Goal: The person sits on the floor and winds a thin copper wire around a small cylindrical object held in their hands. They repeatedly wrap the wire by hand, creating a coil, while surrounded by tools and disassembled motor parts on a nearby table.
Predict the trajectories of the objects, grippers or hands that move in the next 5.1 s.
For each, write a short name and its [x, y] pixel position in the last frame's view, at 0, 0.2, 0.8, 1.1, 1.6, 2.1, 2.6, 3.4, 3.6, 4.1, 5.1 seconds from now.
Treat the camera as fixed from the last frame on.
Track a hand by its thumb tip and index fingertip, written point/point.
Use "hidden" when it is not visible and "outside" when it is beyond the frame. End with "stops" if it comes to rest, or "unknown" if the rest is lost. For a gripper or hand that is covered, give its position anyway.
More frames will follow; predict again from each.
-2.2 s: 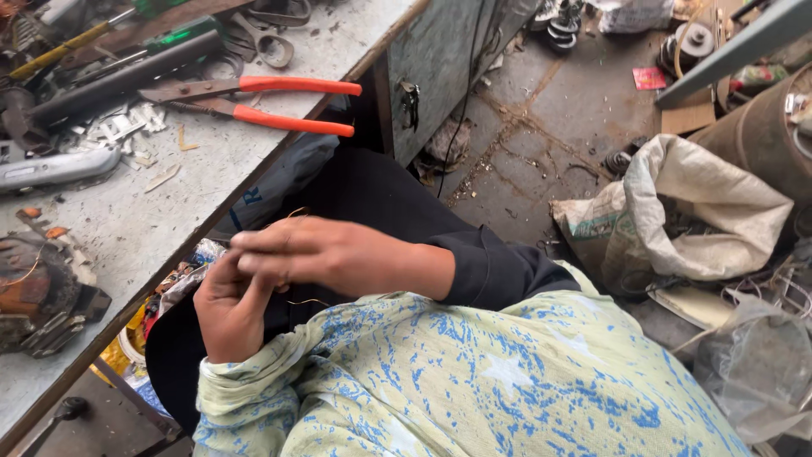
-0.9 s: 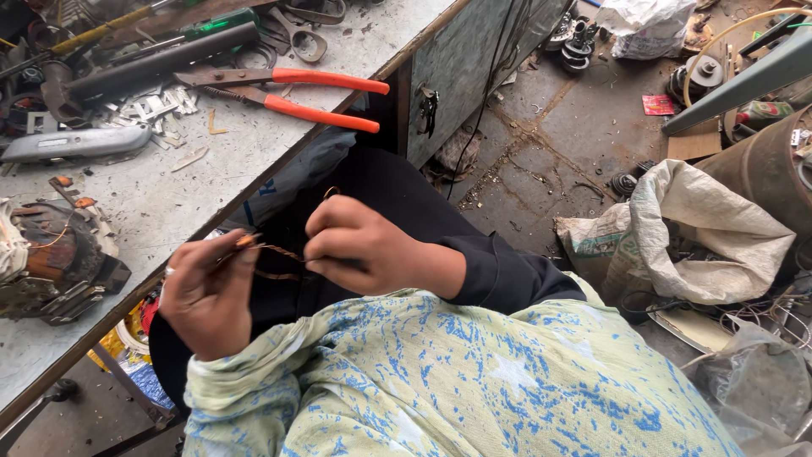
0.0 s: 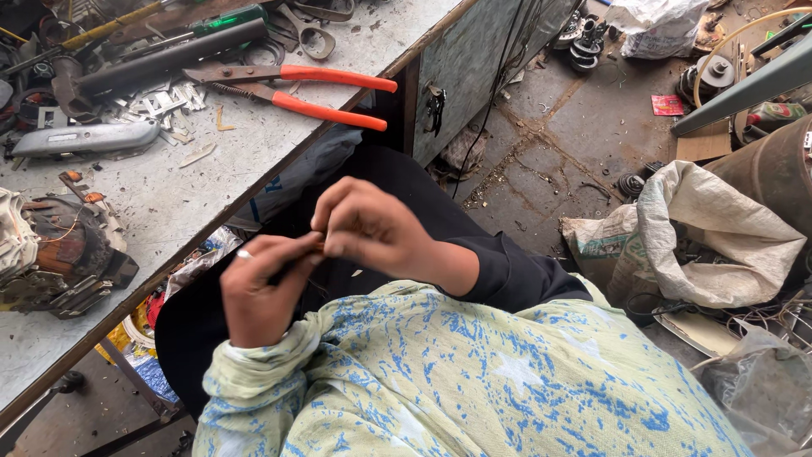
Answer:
small cylindrical coil bobbin: [303, 250] [315, 254] [321, 250] [270, 246] [292, 249] [275, 243] [323, 261] [328, 247] [314, 247] [327, 235] [333, 241]
thin copper wire bundle: [313, 238] [315, 235] [302, 245] [295, 251] [306, 245] [308, 265] [354, 221] [355, 215] [343, 225] [362, 212] [365, 206]
left hand: [313, 257]/[308, 235] [314, 261]/[305, 241] [314, 257]/[309, 240] [284, 254]/[269, 239] [294, 253]/[280, 238] [287, 250]/[274, 236] [321, 270]/[316, 252] [327, 261]/[319, 240] [314, 253]/[302, 234] [319, 251]/[314, 229] [326, 256]/[323, 234]
right hand: [331, 250]/[334, 238] [325, 228]/[307, 214] [333, 232]/[317, 228] [315, 269]/[304, 257] [317, 257]/[309, 240] [322, 270]/[325, 258] [330, 230]/[323, 218] [335, 227]/[331, 196] [319, 237]/[303, 210] [356, 204]/[349, 202] [335, 215]/[352, 205]

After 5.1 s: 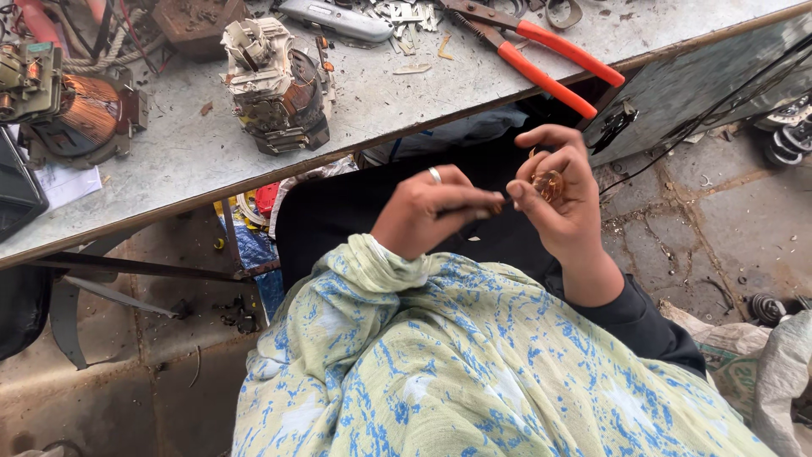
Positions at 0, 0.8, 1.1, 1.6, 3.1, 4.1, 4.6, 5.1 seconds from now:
small cylindrical coil bobbin: [497, 204] [470, 174] [483, 189] [495, 194] [479, 184] [475, 177] [467, 167] [490, 201]
thin copper wire bundle: [548, 187] [484, 208] [530, 195] [540, 188] [495, 195] [491, 187] [496, 184] [556, 180]
left hand: [481, 214]/[495, 194] [462, 184]/[465, 157] [468, 195]/[475, 171] [481, 205]/[489, 180] [469, 194]/[471, 174] [466, 184]/[466, 167] [458, 175]/[459, 156] [475, 203]/[481, 189]
right hand: [513, 182]/[535, 181] [479, 231]/[474, 206] [493, 201]/[490, 169] [508, 176]/[510, 164] [488, 211]/[497, 196] [492, 193]/[498, 189] [506, 186]/[510, 186] [524, 163]/[529, 164]

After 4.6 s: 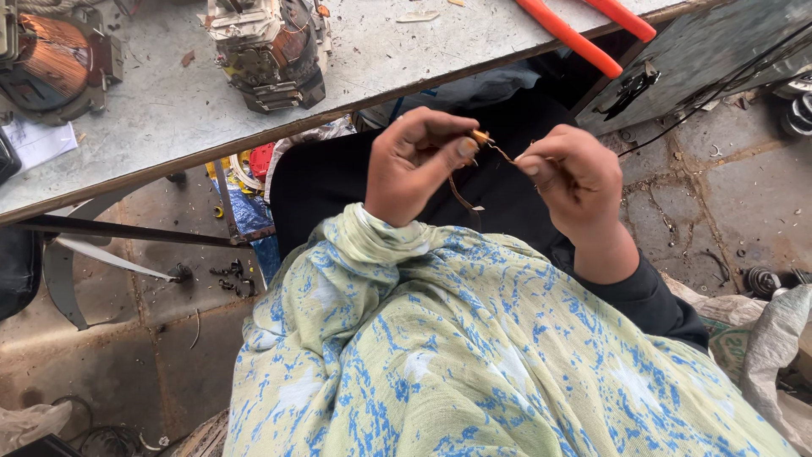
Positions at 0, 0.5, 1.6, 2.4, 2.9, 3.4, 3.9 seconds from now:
small cylindrical coil bobbin: [480, 137] [502, 175] [500, 152] [498, 155] [502, 158] [488, 149] [509, 193]
thin copper wire bundle: [510, 157] [575, 155] hidden [544, 154] [538, 150] [532, 147] [526, 144]
left hand: [469, 146]/[471, 125] [486, 177]/[493, 162] [484, 161]/[487, 141] [485, 164]/[488, 145] [488, 167]/[490, 149] [477, 160]/[479, 144] [490, 191]/[497, 176]
right hand: [521, 160]/[525, 159] [542, 135]/[547, 136] [509, 178]/[503, 146] [514, 145]/[518, 127] [519, 148]/[516, 144] [513, 161]/[479, 139] [547, 129]/[535, 117]

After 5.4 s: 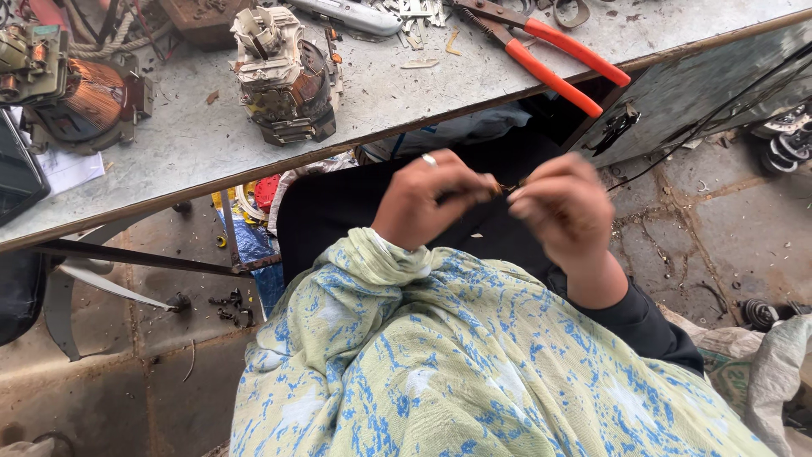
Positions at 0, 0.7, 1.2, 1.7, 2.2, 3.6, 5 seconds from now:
small cylindrical coil bobbin: [496, 189] [502, 206] [496, 215] [490, 183] [491, 199] [498, 228] [504, 226]
thin copper wire bundle: [515, 189] [509, 182] [522, 190] [534, 198] [543, 194] [530, 206] [532, 189]
left hand: [483, 199]/[486, 185] [483, 205]/[488, 190] [485, 222]/[491, 207] [478, 190]/[481, 175] [478, 204]/[482, 190] [485, 230]/[491, 218] [488, 226]/[493, 210]
right hand: [512, 200]/[520, 192] [517, 191]/[499, 161] [506, 195]/[498, 195] [503, 184]/[507, 180] [511, 181]/[516, 178] [545, 161]/[539, 188] [507, 177]/[511, 165]

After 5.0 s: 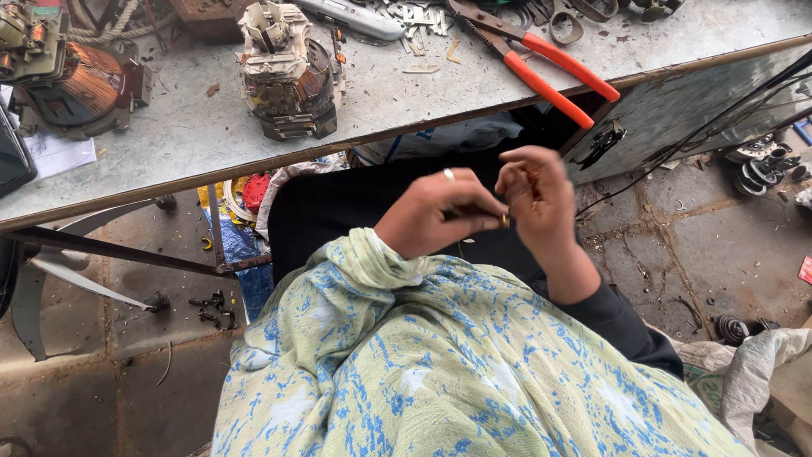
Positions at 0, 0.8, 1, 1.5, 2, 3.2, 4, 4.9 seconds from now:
small cylindrical coil bobbin: [505, 221] [497, 201] [467, 159] [503, 202] [480, 174] [479, 171] [480, 175] [490, 181]
thin copper wire bundle: [532, 185] [543, 184] [511, 208] [531, 184] hidden [480, 191] [492, 213] [533, 181]
left hand: [489, 221]/[494, 206] [481, 207]/[488, 190] [462, 170]/[462, 155] [486, 207]/[493, 190] [472, 180]/[474, 163] [470, 180]/[472, 164] [469, 181]/[473, 167] [478, 191]/[481, 177]
right hand: [507, 173]/[511, 161] [520, 172]/[520, 162] [481, 199]/[478, 192] [504, 172]/[505, 173] [501, 197]/[491, 169] [476, 211]/[481, 203] [466, 214]/[465, 202] [515, 178]/[502, 166]

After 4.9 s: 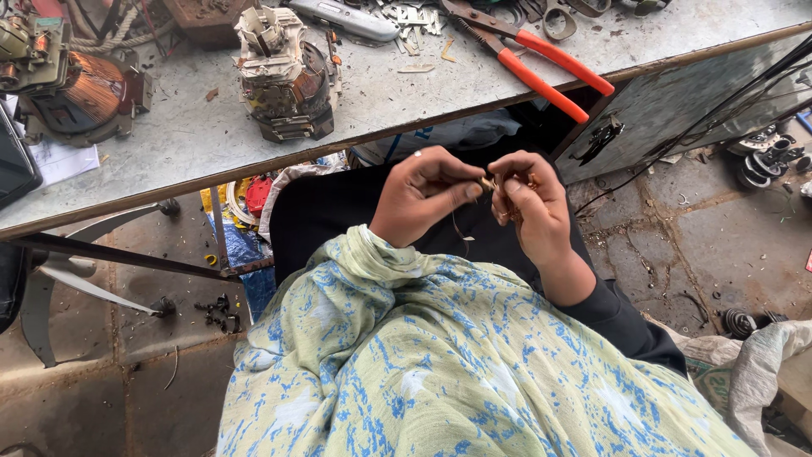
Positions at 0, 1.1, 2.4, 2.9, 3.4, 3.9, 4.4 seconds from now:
small cylindrical coil bobbin: [486, 183] [478, 176] [476, 179] [461, 161] [489, 189] [488, 191] [482, 180]
thin copper wire bundle: [529, 183] [527, 215] [542, 203] [509, 210] [517, 201] [535, 201] [515, 204]
left hand: [474, 192]/[478, 179] [467, 184]/[469, 167] [467, 191]/[473, 175] [453, 173]/[452, 159] [474, 195]/[477, 178] [475, 197]/[478, 181] [470, 184]/[474, 164]
right hand: [511, 180]/[498, 168] [496, 207]/[488, 195] [502, 197]/[512, 194] [482, 197]/[471, 191] [487, 185]/[483, 163] [500, 179]/[500, 159] [475, 209]/[489, 197]

